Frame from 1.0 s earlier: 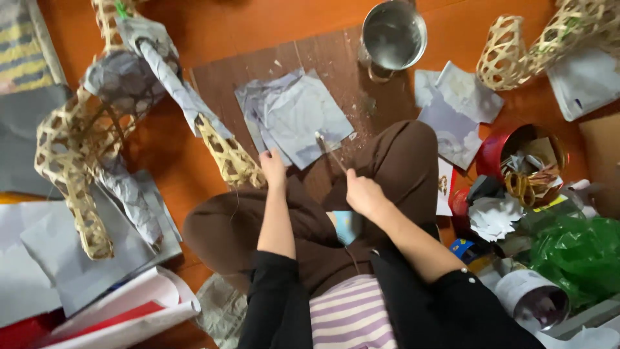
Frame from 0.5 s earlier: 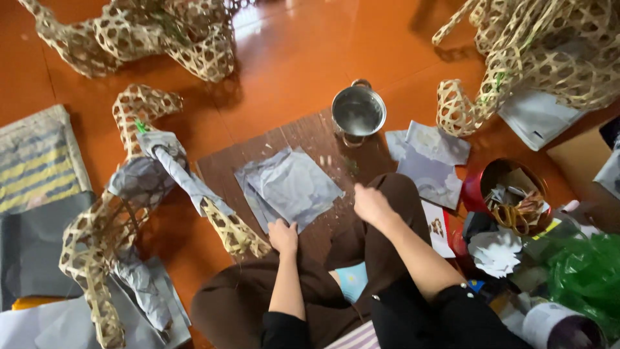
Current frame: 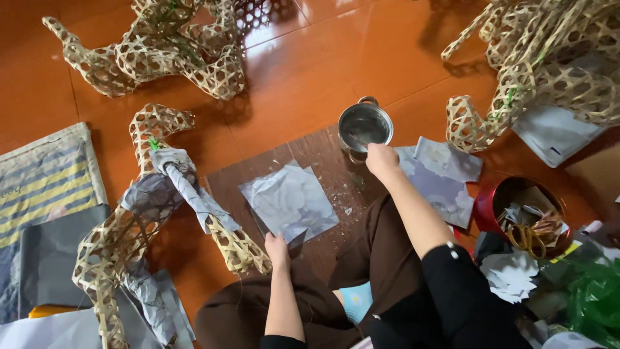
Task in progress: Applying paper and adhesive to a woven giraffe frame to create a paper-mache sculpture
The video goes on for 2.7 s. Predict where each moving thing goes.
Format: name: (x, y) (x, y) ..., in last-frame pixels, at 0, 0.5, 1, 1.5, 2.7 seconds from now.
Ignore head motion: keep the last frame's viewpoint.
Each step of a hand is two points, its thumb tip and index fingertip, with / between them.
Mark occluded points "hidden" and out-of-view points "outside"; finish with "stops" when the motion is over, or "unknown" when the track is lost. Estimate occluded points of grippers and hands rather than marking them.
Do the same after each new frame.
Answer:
thin glue brush: (362, 142) (316, 220) (322, 217) (295, 172) (258, 194)
right hand: (369, 155)/(370, 154) (338, 232)/(336, 227) (346, 237)/(344, 226) (320, 199)/(316, 187) (288, 217)/(273, 200)

